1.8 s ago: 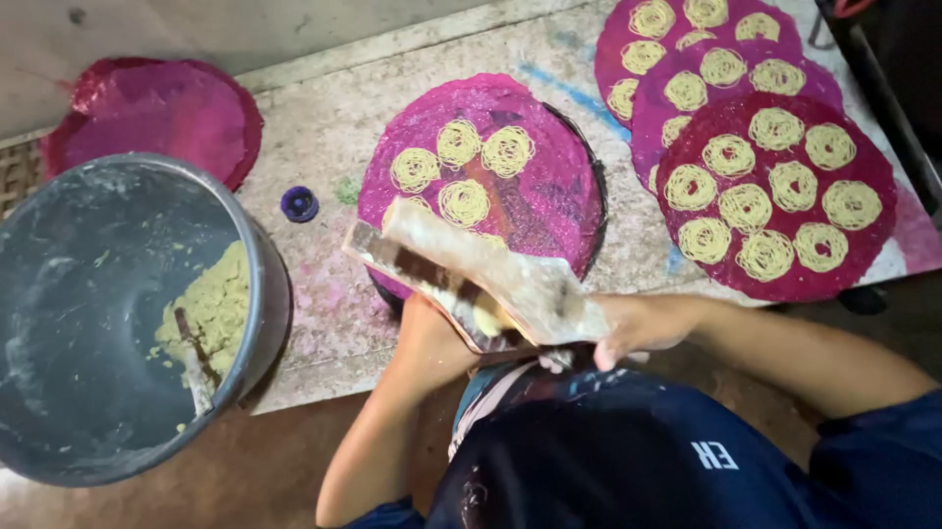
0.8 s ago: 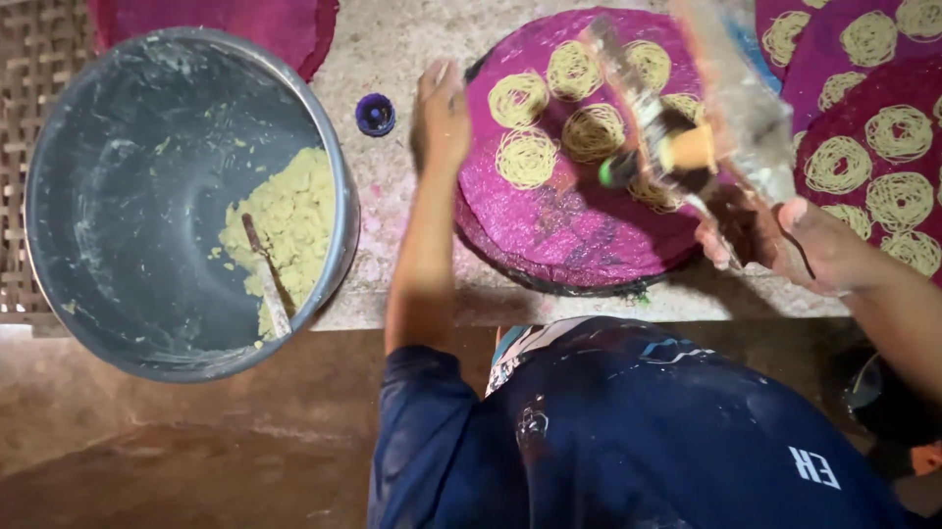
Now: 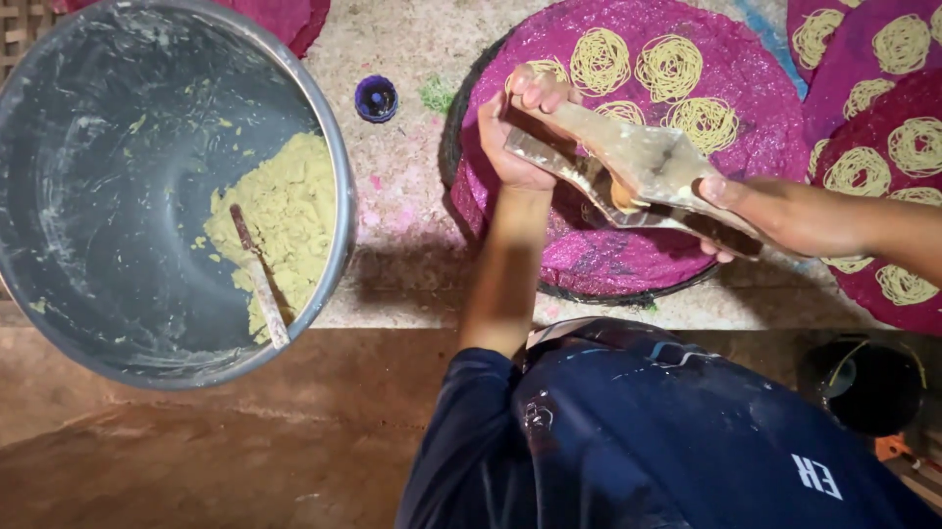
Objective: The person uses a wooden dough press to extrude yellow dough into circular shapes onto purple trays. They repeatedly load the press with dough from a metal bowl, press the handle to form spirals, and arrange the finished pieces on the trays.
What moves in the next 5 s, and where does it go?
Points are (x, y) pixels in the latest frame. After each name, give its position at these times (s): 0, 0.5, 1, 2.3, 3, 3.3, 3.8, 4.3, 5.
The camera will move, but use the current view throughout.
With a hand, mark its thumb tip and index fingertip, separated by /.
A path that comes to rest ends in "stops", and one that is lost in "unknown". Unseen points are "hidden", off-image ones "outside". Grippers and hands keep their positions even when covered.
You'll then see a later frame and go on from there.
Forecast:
wooden dough press: (636, 173) (637, 171) (644, 159) (564, 183) (542, 192) (532, 181) (530, 175) (550, 145) (500, 32)
left hand: (497, 95)/(517, 94) (484, 86)/(510, 90) (489, 71)/(516, 78) (388, 122)/(436, 122) (388, 143)/(423, 148) (369, 127)/(411, 132) (366, 128)/(408, 134) (408, 106)/(470, 102) (426, 251)/(413, 210)
right hand: (705, 189)/(709, 237) (712, 179)/(719, 230) (711, 165)/(731, 216) (628, 173)/(639, 203) (595, 186)/(634, 223) (587, 177)/(615, 214) (583, 174)/(612, 209) (612, 150)/(618, 159) (545, 90)/(544, 88)

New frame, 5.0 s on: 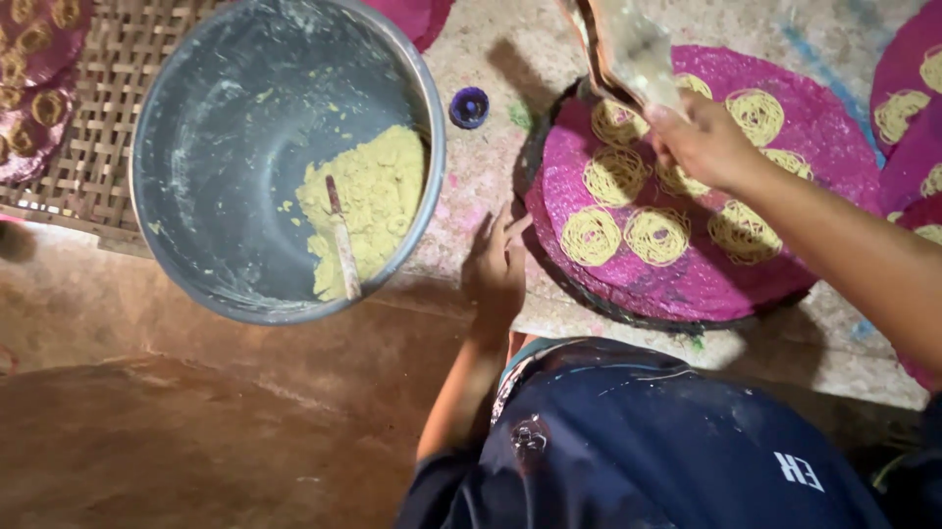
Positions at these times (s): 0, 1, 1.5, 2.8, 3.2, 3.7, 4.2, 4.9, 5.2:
wooden dough press: (621, 56) (493, 27) (493, 27) (493, 27) (493, 27) (493, 27) (493, 27) (524, 4) outside
round purple plastic sheet: (706, 184) (702, 170) (701, 178) (940, 142) outside outside stops
round purple plastic sheet: hidden hidden hidden outside outside outside (775, 229) (750, 206) (750, 206)
left hand: (511, 241)/(507, 201) (548, 180)/(536, 146) (565, 172)/(549, 152) (837, 78)/(814, 63) outside (850, 195)/(849, 160) (579, 242)/(558, 216) (547, 246)/(526, 210) (531, 235)/(521, 200)
right hand: (653, 113)/(651, 113) (752, 73)/(762, 26) (837, 121)/(839, 125) outside outside outside (817, 229)/(810, 202) (521, 67)/(556, 26) (519, 51)/outside

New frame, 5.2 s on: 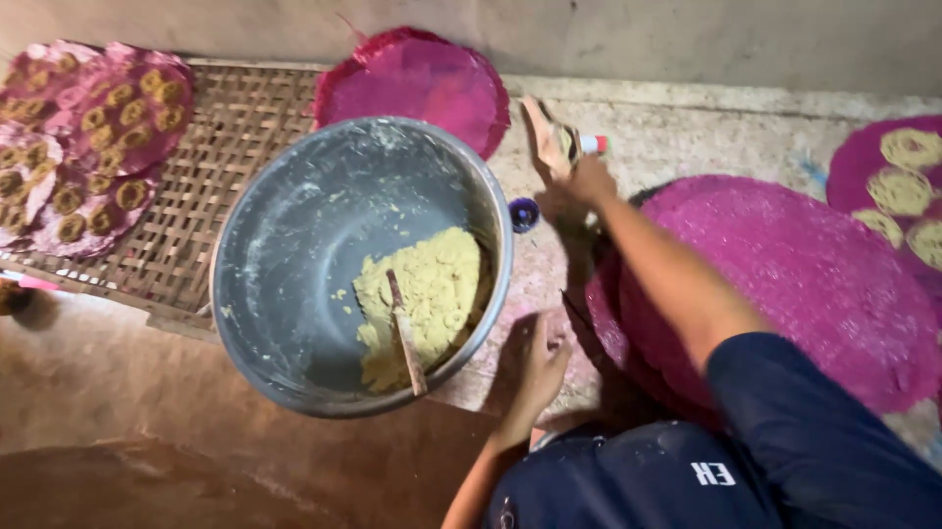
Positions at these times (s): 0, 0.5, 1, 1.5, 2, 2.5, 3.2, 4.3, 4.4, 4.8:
wooden dough press: (559, 145) (706, 288) (714, 322) (724, 331) (732, 322) (737, 316) (749, 286) (918, 337) (924, 337) (916, 339)
left hand: (570, 343)/(560, 309) (608, 219)/(626, 189) (604, 250)/(613, 266) (604, 258)/(613, 277) (616, 249)/(621, 271) (624, 246)/(630, 267) (661, 291)/(668, 286) (669, 327)/(697, 320) (666, 327)/(684, 321) (684, 335)/(701, 313)
right hand: (551, 184)/(580, 147) (776, 308)/(755, 354) (758, 330)/(775, 370) (775, 331)/(788, 369) (785, 325)/(809, 368) (793, 320)/(820, 362) (795, 301)/(792, 314) outside/(888, 404) outside/(892, 402) outside/(887, 394)

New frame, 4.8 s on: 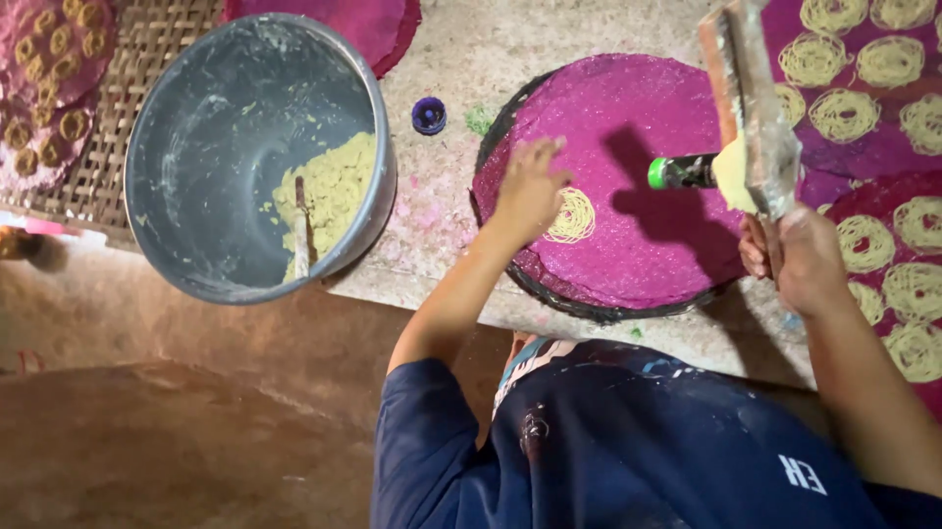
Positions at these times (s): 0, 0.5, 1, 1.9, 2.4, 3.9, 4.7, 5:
wooden dough press: (754, 154) (551, 301) (374, 299) (212, 154) (185, 129) (196, 143) (166, 145) (206, 161)
narrow dough knife: (300, 228) (300, 228) (300, 228) (342, 229) (261, 115) hidden (276, 239) (252, 154)
scoop of yellow dough: hidden hidden hidden hidden hidden hidden (278, 257) (247, 161)
left hand: (564, 187)/(582, 164) (561, 334)/(564, 290) (352, 278)/(358, 259) (244, 177)/(189, 133) (217, 147)/(129, 93) (225, 154)/(195, 127) (192, 153)/(153, 124) (228, 174)/(188, 131)
right hand: (792, 211)/(748, 226) (636, 331)/(609, 251) (415, 283)/(424, 273) (342, 223)/(359, 215) (331, 147)/(324, 125) (310, 191)/(309, 187) (321, 238)/(311, 233) (310, 154)/(310, 153)

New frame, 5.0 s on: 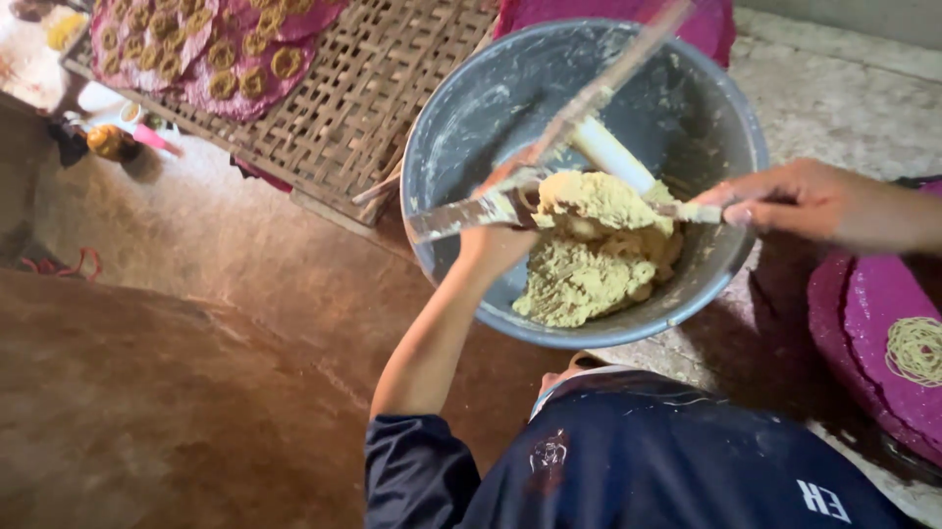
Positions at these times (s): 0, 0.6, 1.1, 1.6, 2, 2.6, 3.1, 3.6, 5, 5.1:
wooden dough press: (537, 184) (547, 178) (561, 180) (555, 177) (582, 201) (545, 202) (539, 173) (537, 154) (941, 347) outside
narrow dough knife: (670, 212) (654, 177) (634, 193) (648, 196) (637, 227) (645, 203) (586, 172) (599, 211) (585, 231) (585, 231)
scoop of yellow dough: (596, 200) (545, 188) (563, 191) (553, 189) (598, 206) (546, 213) (538, 184) (548, 166) hidden hidden
left hand: (556, 204)/(533, 147) (561, 219)/(558, 189) (590, 205)/(579, 162) (564, 209)/(550, 164) (609, 229)/(588, 176) (563, 213)/(544, 153) (549, 189)/(526, 140) (542, 172)/(521, 128) (932, 408)/outside outside
right hand: (717, 224)/(681, 213) (735, 189)/(724, 171) (724, 192)/(685, 182) (784, 204)/(738, 193) (692, 228)/(676, 215) (762, 226)/(733, 214) (629, 221)/(604, 165) (618, 239)/(604, 203) outside outside

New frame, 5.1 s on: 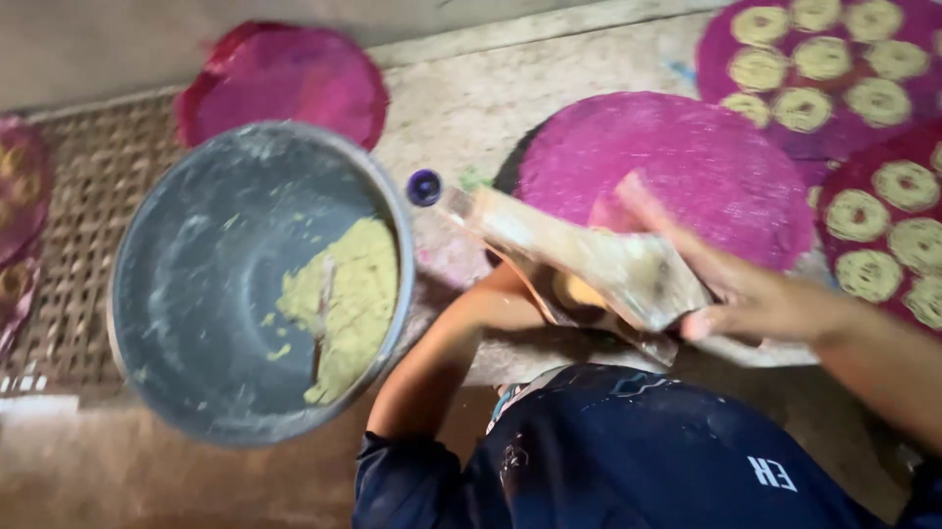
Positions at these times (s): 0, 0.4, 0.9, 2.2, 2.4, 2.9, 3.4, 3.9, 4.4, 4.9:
wooden dough press: (589, 279) (711, 239) (717, 225) (665, 248) (639, 237) (614, 233) (618, 232) (626, 213) (650, 196) (638, 189)
round purple plastic sheet: (667, 191) (612, 209) (619, 238) (667, 214) stops
round black turntable tray with purple liners: (652, 203) (602, 219) (613, 245) (661, 222) stops
left hand: (595, 317)/(610, 263) (518, 177)/(464, 144) (521, 257)/(502, 229) (547, 187)/(566, 169) (519, 181)/(533, 158) (489, 165)/(507, 160) (494, 159)/(512, 155) (501, 143)/(550, 136) (563, 282)/(560, 242) (508, 117)/(539, 109)
right hand: (662, 321)/(627, 238) (730, 356)/(716, 296) (724, 331)/(727, 324) (699, 269)/(689, 291) (696, 263)/(696, 297) (686, 250)/(683, 295) (689, 250)/(695, 300) (689, 223)/(685, 268) (719, 215)/(694, 255) (703, 203)/(707, 252)

